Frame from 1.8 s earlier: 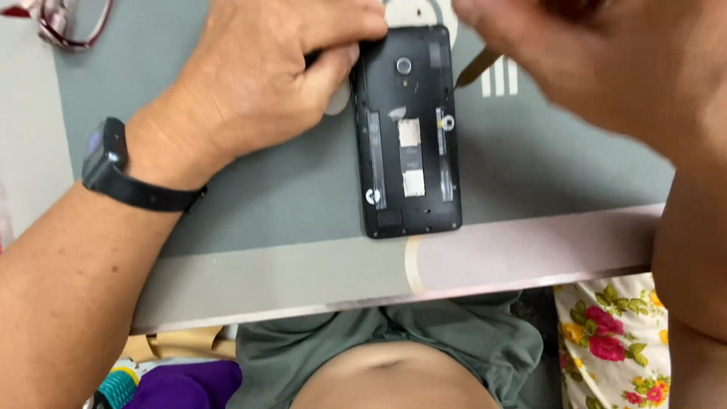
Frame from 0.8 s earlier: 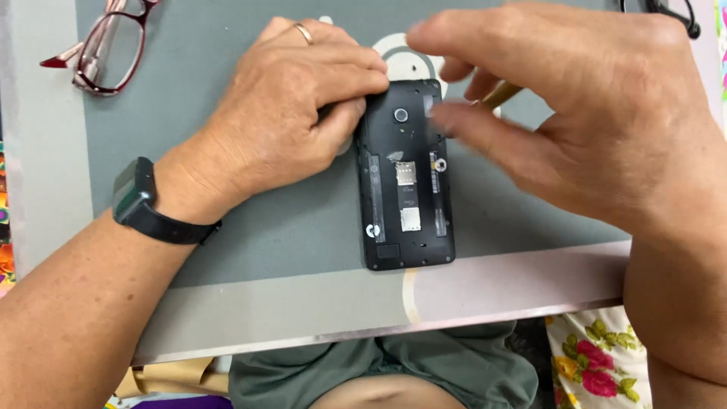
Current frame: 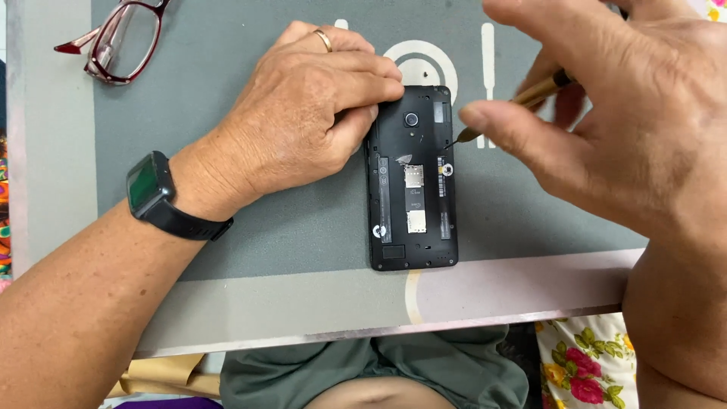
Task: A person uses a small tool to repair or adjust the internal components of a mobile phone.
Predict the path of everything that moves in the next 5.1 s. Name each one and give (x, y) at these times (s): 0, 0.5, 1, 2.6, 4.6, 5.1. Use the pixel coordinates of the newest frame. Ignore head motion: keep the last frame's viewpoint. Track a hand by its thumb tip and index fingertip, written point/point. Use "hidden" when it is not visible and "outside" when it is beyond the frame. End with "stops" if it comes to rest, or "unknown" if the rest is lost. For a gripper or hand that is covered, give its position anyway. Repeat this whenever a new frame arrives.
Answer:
gold precision screwdriver: (532, 95) hidden hidden (510, 117) (514, 105) (506, 107)
right hand: (479, 98)/(495, 17) (468, 90)/(464, 92) (468, 92)/(466, 91) (490, 77)/(475, 77) (470, 86)/(458, 61) (479, 93)/(459, 60)

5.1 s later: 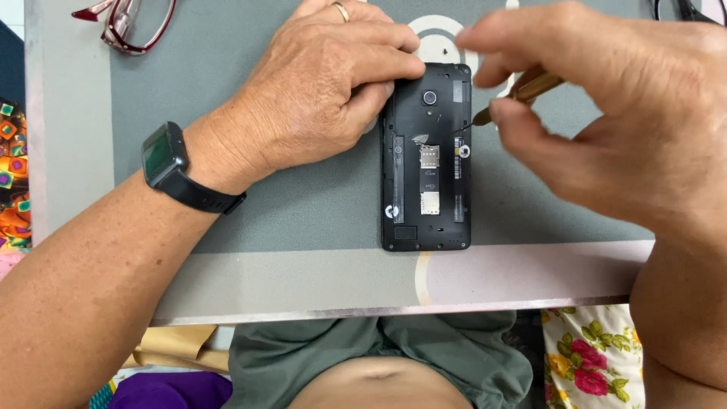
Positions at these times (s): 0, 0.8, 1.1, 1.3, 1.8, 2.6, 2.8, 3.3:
gold precision screwdriver: (532, 86) (542, 81) (539, 101) (550, 79) (550, 77) (550, 80) (555, 59) (557, 51)
left hand: (384, 77)/(419, 79) (384, 76)/(422, 77) (383, 73)/(420, 80) (383, 73)/(422, 77) (385, 72)/(423, 79) (388, 70)/(426, 73) (395, 97)/(418, 83) (384, 119)/(397, 142)
right hand: (503, 72)/(484, 35) (512, 61)/(506, 22) (513, 64)/(495, 25) (517, 66)/(507, 23) (507, 57)/(511, 22) (517, 59)/(495, 23) (517, 47)/(501, 8) (510, 35)/(505, 10)

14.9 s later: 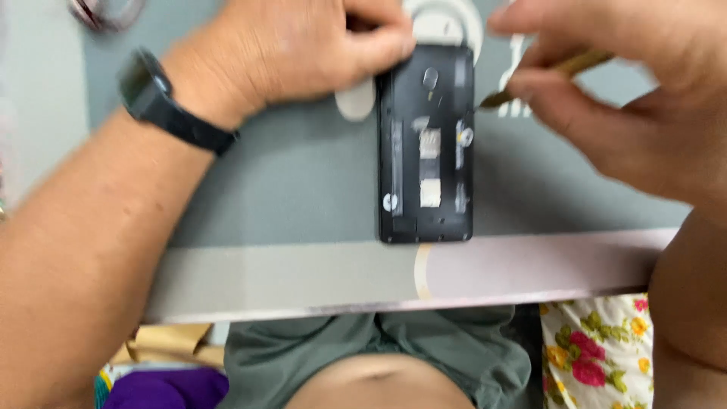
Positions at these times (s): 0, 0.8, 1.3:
gold precision screwdriver: (565, 68) outside outside
tiny black screw: (445, 26) (445, 26) (458, 36)
left hand: (405, 42)/(393, 58) (386, 47)/(389, 63) (385, 49)/(393, 56)
right hand: (511, 74)/(503, 22) outside outside

